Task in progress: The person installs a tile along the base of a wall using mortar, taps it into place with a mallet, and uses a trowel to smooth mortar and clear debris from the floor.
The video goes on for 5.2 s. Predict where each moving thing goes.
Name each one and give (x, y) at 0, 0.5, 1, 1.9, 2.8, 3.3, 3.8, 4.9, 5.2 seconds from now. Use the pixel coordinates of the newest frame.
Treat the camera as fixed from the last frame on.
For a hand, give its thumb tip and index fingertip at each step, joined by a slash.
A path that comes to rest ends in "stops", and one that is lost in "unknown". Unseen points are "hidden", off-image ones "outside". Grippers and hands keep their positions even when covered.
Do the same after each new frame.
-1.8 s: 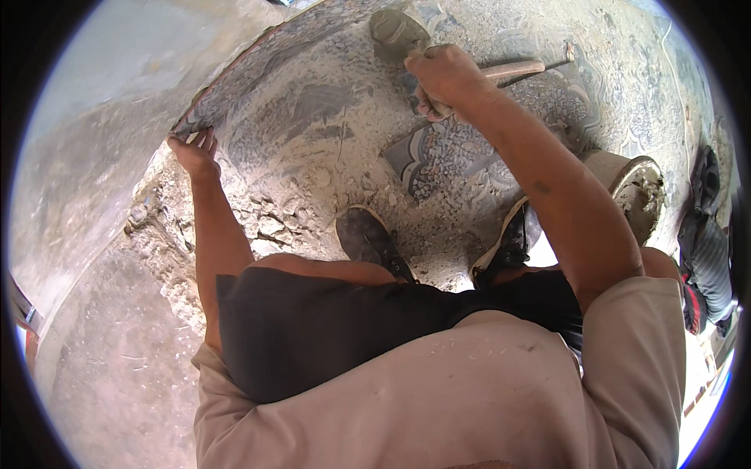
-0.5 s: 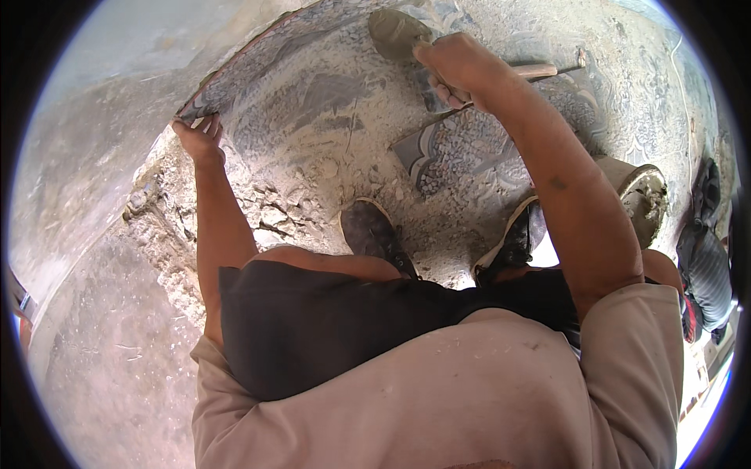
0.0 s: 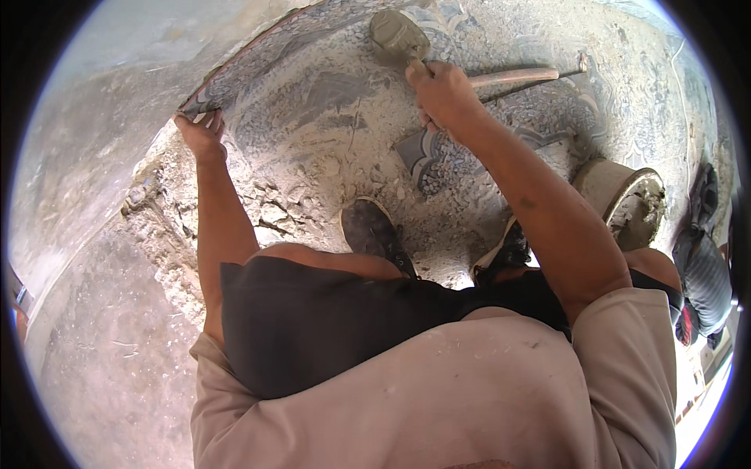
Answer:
mortar trowel with wooden handle: (408, 46) (404, 52) (415, 44) (407, 48) (402, 53) (404, 52) (402, 55) (391, 147) (385, 142)
left hand: (177, 115)/(193, 109) (177, 118)/(190, 114) (176, 117)/(190, 112) (179, 113)/(193, 107) (176, 117)/(186, 114) (178, 121)/(188, 122) (393, 74)/(403, 97) (282, 30)/(282, 48) (265, 51)/(269, 61)
right hand: (408, 74)/(413, 88) (412, 79)/(426, 86) (421, 54)/(426, 69) (398, 82)/(403, 67) (400, 90)/(410, 80) (398, 92)/(408, 81) (403, 91)/(410, 82) (426, 163)/(425, 141) (435, 105)/(464, 71)

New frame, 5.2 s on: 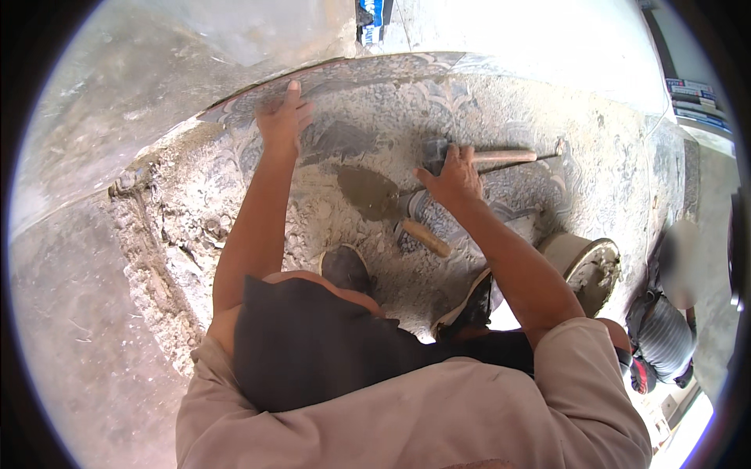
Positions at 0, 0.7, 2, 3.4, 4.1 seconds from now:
rubber mallet with wooden handle: (474, 156) (424, 161) (437, 159) (183, 146) (170, 152)
left hand: (296, 83)/(293, 94) (291, 81)/(288, 106) (278, 82)/(286, 93) (263, 100)/(252, 111) (259, 106)/(234, 115)
right hand: (427, 172)/(457, 145) (457, 218)/(436, 203) (460, 226)/(434, 199) (200, 126)/(194, 111) (163, 120)/(161, 117)

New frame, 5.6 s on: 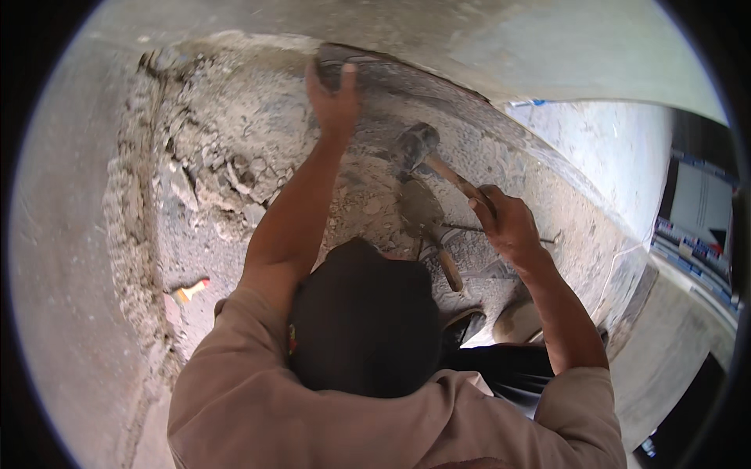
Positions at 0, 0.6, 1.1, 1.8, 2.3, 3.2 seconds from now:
rubber mallet with wooden handle: (444, 171) (494, 172) (505, 172) (508, 176) (508, 176) (499, 172)
left hand: (349, 65)/(318, 63) (346, 55)/(303, 65) (339, 54)/(306, 63) stops
right hand: (476, 205)/(482, 194) (507, 195)/(511, 190) (517, 196)/(520, 190) (521, 198)/(522, 197) (520, 200)/(521, 198) (512, 197)/(513, 196)

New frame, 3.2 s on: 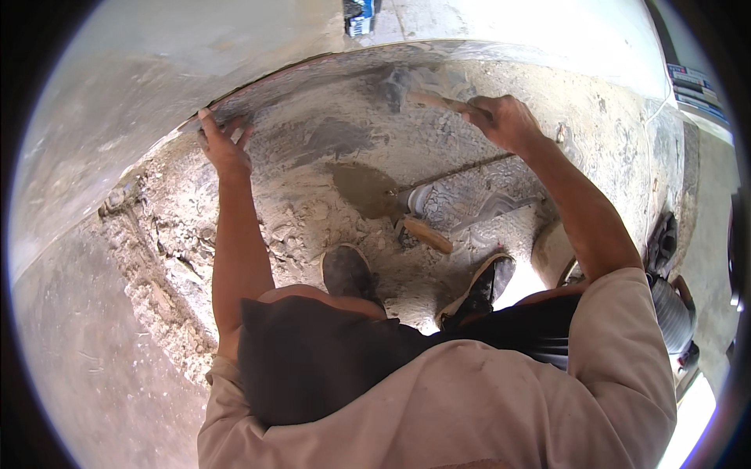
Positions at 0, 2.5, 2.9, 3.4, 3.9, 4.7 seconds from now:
rubber mallet with wooden handle: (427, 100) (487, 98) stops
left hand: (204, 111)/(206, 120) (231, 322)/(234, 338) outside unknown
right hand: (466, 116)/(471, 113) (656, 243)/(659, 251) (595, 396)/(593, 393) (687, 379)/(687, 376) (673, 374)/(669, 376) unknown

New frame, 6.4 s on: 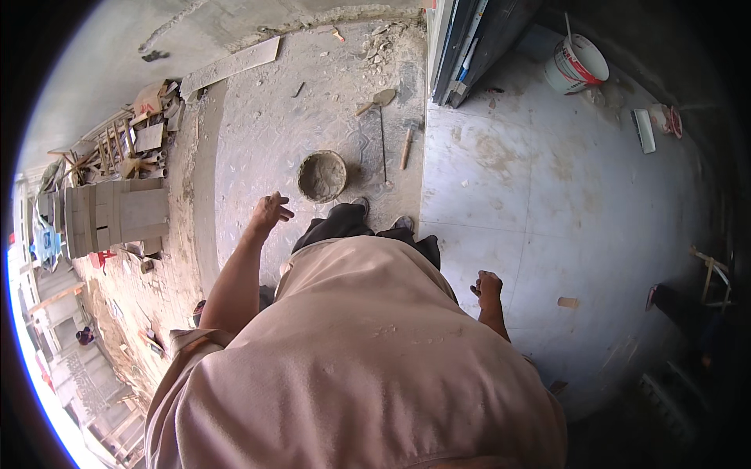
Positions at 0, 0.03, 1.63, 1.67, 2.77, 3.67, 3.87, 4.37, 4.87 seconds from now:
left hand: (282, 195)/(286, 198) (282, 197)/(286, 199) (277, 226)/(278, 229) (278, 224)/(279, 228) (200, 213)/(204, 217) (218, 146)/(223, 144) (221, 107)/(225, 105) (239, 30)/(235, 32) (369, 49)/(375, 49)
right hand: (480, 271)/(479, 271) (480, 271)/(480, 272) (489, 254)/(488, 255) (489, 254)/(488, 256) (416, 260)/(417, 261) (309, 102)/(316, 101) (289, 101)/(296, 101) (280, 59)/(280, 65) (371, 111)/(377, 119)

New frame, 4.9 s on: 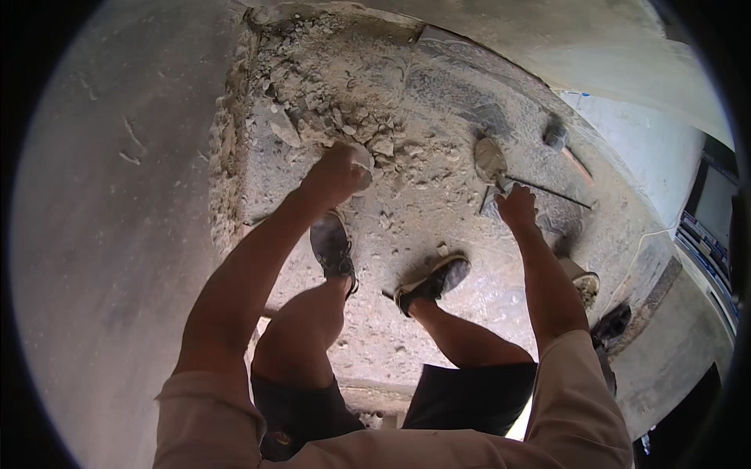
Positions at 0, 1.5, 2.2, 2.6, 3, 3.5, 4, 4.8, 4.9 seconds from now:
mortar trowel with wooden handle: (494, 169) (333, 32) (336, 46) (338, 38) (325, 39) (342, 48) (354, 61) (312, 52) (302, 56)
left hand: (361, 169)/(356, 152) (320, 154)/(317, 128) stops
right hand: (500, 198)/(514, 190) (351, 60)/(362, 57) (342, 55)/(345, 72) (341, 52)/(341, 68) (326, 60)/(327, 72) (343, 63)/(338, 76) (342, 81)/(343, 89) (311, 65)/(309, 76) (292, 72)/(295, 84)

